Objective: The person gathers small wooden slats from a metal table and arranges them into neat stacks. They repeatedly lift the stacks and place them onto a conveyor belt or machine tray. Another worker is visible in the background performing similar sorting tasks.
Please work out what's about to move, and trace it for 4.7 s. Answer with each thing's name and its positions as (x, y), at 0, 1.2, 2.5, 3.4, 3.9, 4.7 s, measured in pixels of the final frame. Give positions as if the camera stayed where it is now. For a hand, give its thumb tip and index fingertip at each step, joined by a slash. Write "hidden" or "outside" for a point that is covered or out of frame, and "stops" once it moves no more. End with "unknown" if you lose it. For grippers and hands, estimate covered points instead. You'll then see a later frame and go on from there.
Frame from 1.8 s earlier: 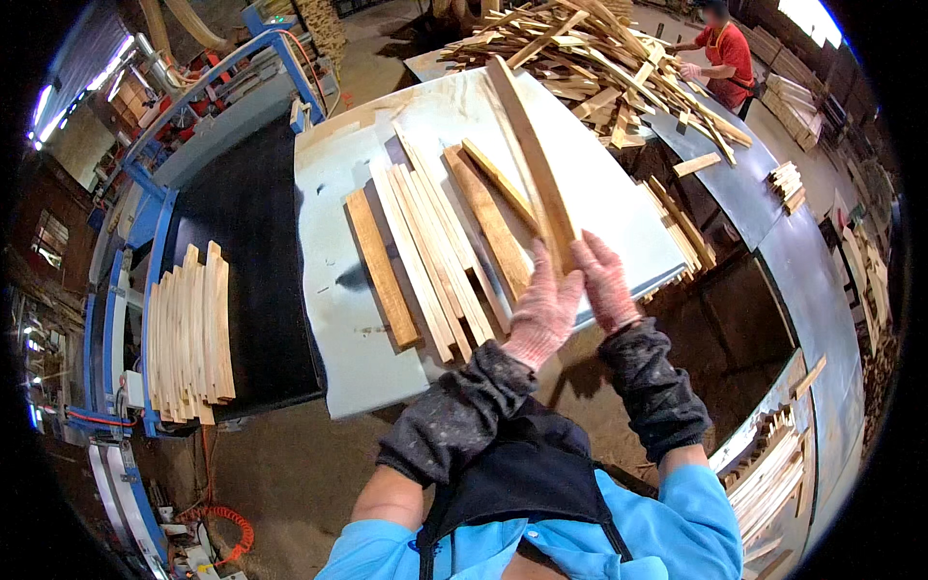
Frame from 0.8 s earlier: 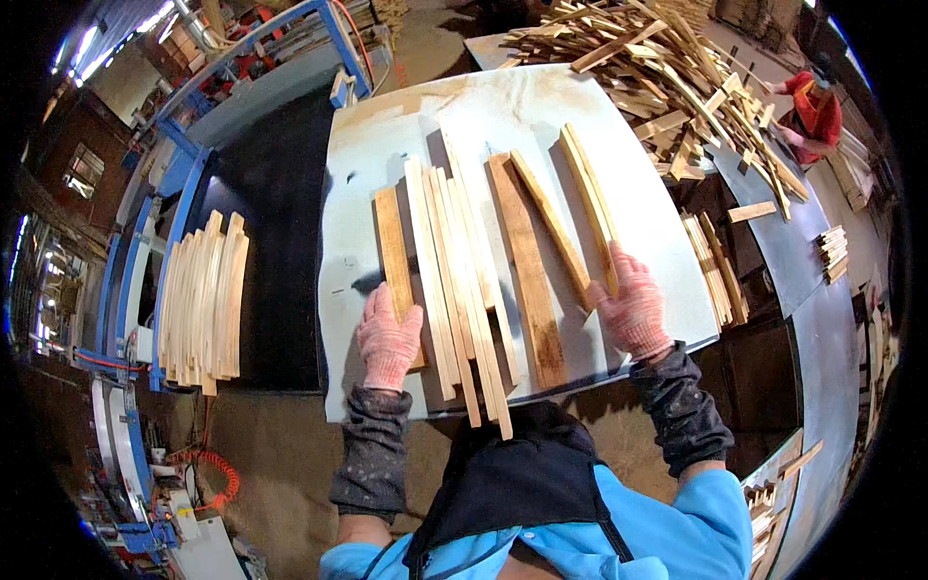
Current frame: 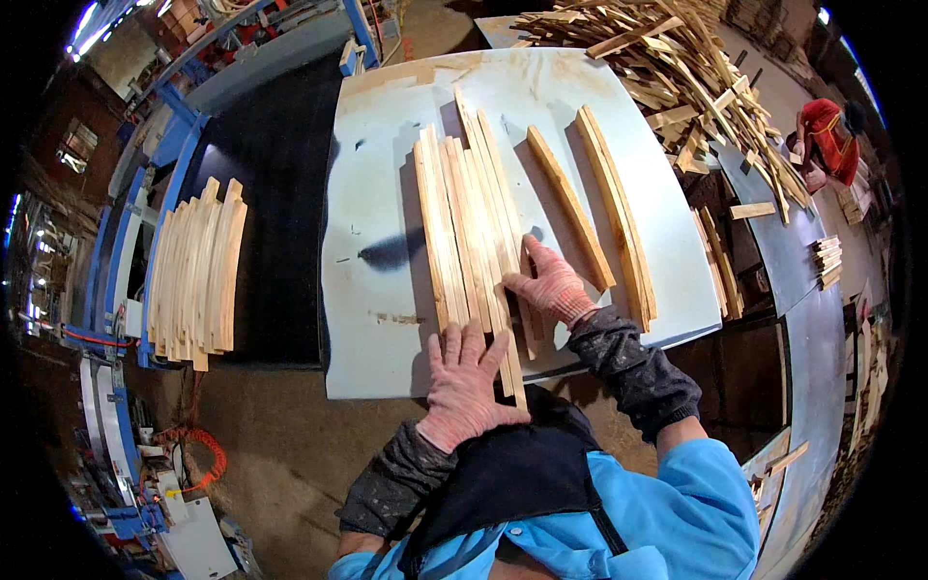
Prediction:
pair of curved wooden slats: (619, 215) (619, 215) (619, 215) (595, 184) (622, 319) (727, 345)
narrow yellowish wooden slat: (571, 206) (571, 206) (571, 206) (579, 187) (607, 317) (714, 342)
short brown wooden slat: (431, 239) (422, 198) hidden hidden hidden hidden
wide brown wooden slat: (510, 232) (502, 197) hidden hidden hidden hidden
bundle of pale wooden slats: (470, 239) (461, 202) (245, 274) (250, 256) stops
left hand: (525, 413)/(496, 329) (465, 287)/(436, 253) (248, 321)/(227, 297) (457, 320)/(466, 303) (528, 330)/(540, 316) (726, 387)/(716, 387)
right hand: (508, 281)/(532, 237) (502, 221)/(525, 191) (279, 299)/(294, 266) (598, 253)/(626, 220) (601, 401)/(638, 378) (710, 417)/(725, 400)

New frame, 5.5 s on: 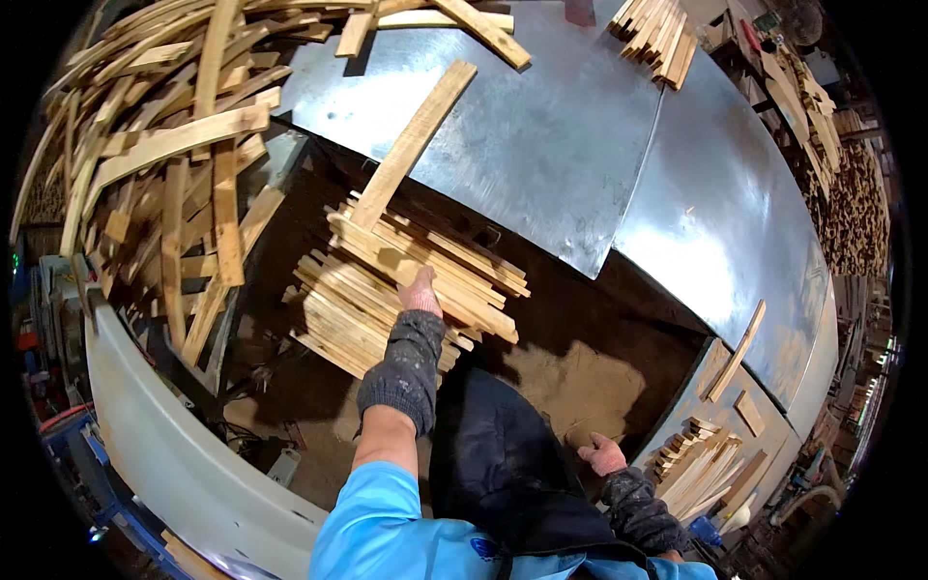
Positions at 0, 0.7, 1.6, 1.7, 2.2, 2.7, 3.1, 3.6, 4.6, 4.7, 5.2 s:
flat pale wooden slat: (413, 142) (419, 130) (526, 242) (522, 247) (563, 257) (628, 297) (555, 275) (513, 316) (222, 532) (217, 538) outside
left hand: (433, 267)/(407, 277) (389, 231)/(337, 223) (489, 311)/(513, 295) (486, 316)/(512, 298) (499, 310)/(523, 299) (577, 369)/(575, 341) (551, 330)/(506, 300) (521, 346)/(477, 330) (257, 531)/(243, 530) (246, 514)/(231, 508) (454, 413)/(451, 395)
right hand: (576, 452)/(588, 436) (576, 394)/(583, 377) (605, 352)/(604, 328) (609, 351)/(607, 328) (607, 348)/(606, 336) (598, 344)/(597, 323) (601, 338)/(601, 318) (599, 334)/(596, 318) (561, 376)/(560, 354) (559, 377)/(562, 355) (592, 384)/(593, 374)

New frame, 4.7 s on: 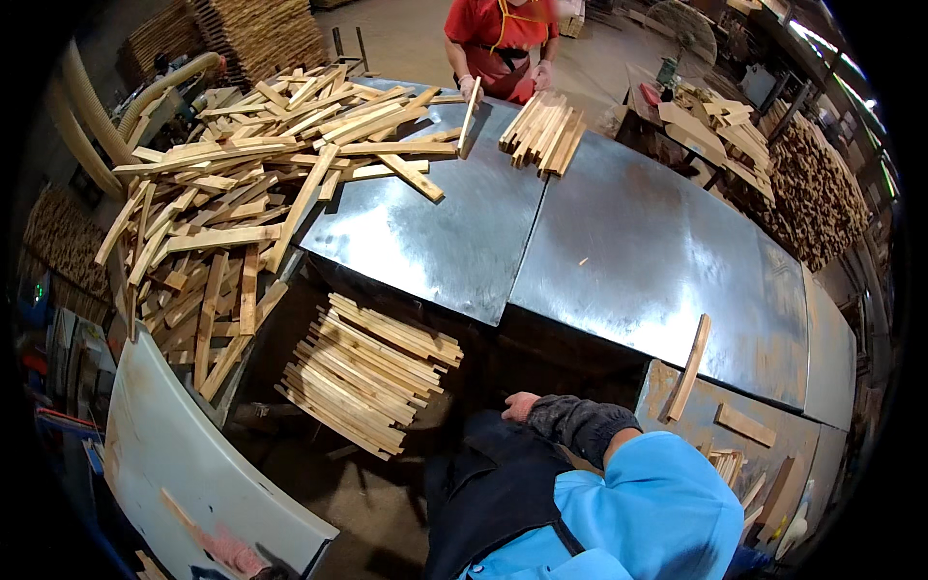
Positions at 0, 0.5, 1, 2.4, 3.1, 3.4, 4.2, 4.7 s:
large bundle of wooden slats: (544, 132) (544, 132) (544, 132) (544, 132) (544, 132) (544, 132) (588, 142) (587, 143)
left hand: (226, 527)/(213, 522) (384, 414)/(384, 404) (450, 420)/(444, 411) (539, 325)/(535, 326) (547, 246)/(538, 245) (551, 244)/(542, 245) (553, 226)/(546, 224) (532, 193)/(514, 185)
right hand: (502, 422)/(507, 408) (543, 431)/(545, 425) (564, 414)/(569, 406) (608, 346)/(605, 346) (593, 222)/(607, 220) (587, 202)/(608, 197) stops

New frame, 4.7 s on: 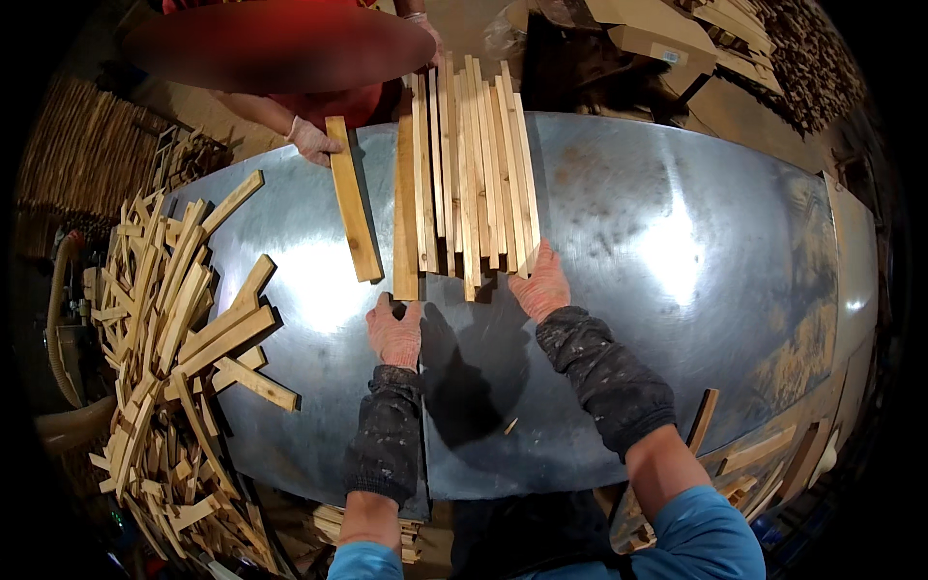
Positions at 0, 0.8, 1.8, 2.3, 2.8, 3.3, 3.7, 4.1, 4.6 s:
large bundle of wooden slats: (473, 174) (469, 178) (475, 177) (477, 189) (485, 207) (483, 210) (486, 209) (481, 207) (487, 214)
left hand: (413, 307)/(385, 297) (429, 292)/(403, 281) (441, 288)/(423, 255) (446, 299)/(430, 263) (449, 325)/(436, 291) (455, 325)/(434, 287) (457, 327)/(435, 284) (456, 329)/(431, 283) (465, 332)/(442, 285)
right hand: (512, 277)/(546, 239) (513, 276)/(548, 237) (516, 275)/(550, 236) (518, 283)/(553, 244) (532, 309)/(562, 267) stops

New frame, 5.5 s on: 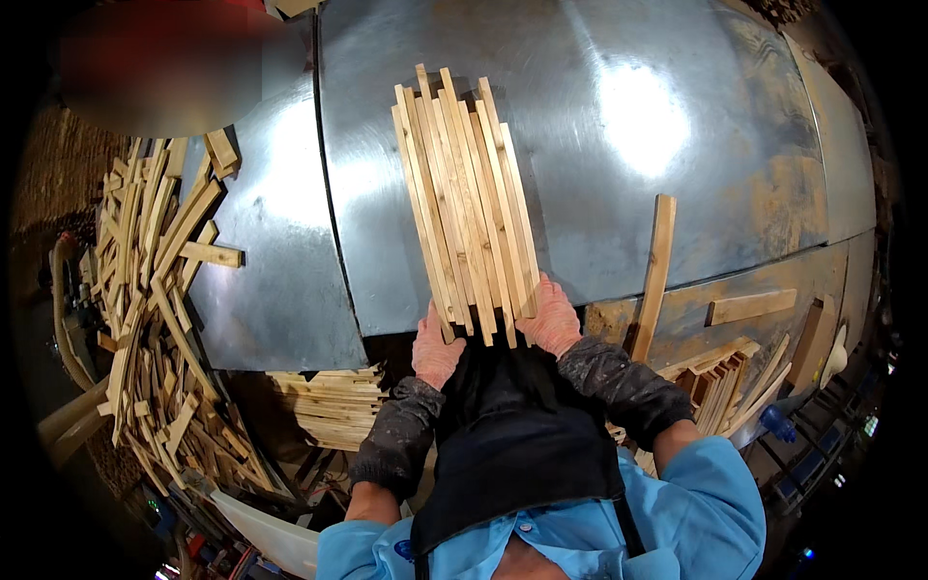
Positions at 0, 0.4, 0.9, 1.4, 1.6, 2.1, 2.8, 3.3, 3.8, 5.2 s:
pair of pale wooden slats: hidden hidden (473, 212) (479, 263) (505, 262) (516, 275) (409, 325) (340, 422) (330, 383) hidden
left hand: (462, 342)/(431, 299) (461, 346)/(444, 321) (450, 355)/(441, 337) (494, 281)/(495, 279) (527, 300)/(520, 284) (546, 323)/(537, 302) (446, 339)/(442, 330) (357, 411)/(353, 410) (326, 372)/(337, 382) (383, 370)/(388, 363)
right hand: (521, 322)/(546, 273) (494, 355)/(501, 319) (485, 335)/(495, 297) (501, 382)/(511, 336) (527, 398)/(547, 348) (538, 395)/(553, 335) (496, 408)/(487, 344) (434, 437)/(413, 397) (475, 430)/(485, 395) (462, 334)/(484, 310)

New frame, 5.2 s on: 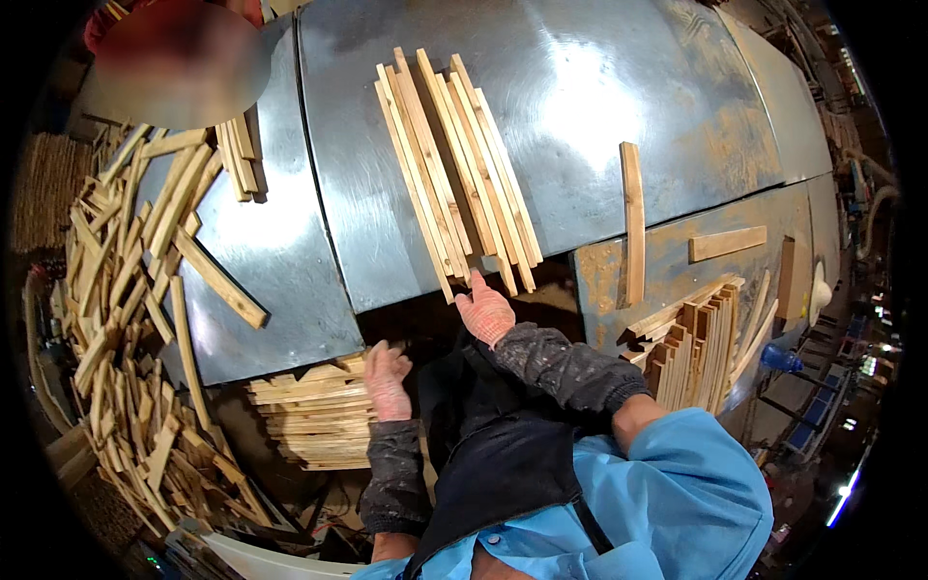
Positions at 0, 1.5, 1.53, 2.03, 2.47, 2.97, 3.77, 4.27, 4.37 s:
thin reddish wooden slat: (434, 152) (517, 232) (518, 235) (526, 244) (510, 240) (522, 303) (466, 279) (432, 341) (431, 342)
left hand: (381, 348)/(383, 343) (529, 289)/(539, 296) (530, 288)/(540, 296) (539, 304)/(549, 311) (521, 335)/(526, 317) (492, 404)/(510, 371) (449, 282)/(465, 264) (341, 330)/(396, 341) (339, 337)/(395, 348)
right hand: (460, 298)/(477, 273) (536, 374)/(544, 340) (538, 373)/(545, 339) (551, 367)/(554, 338) (543, 361)/(547, 333) (562, 326)/(566, 292) (532, 396)/(538, 353) (518, 443)/(514, 392) (516, 442)/(511, 393)

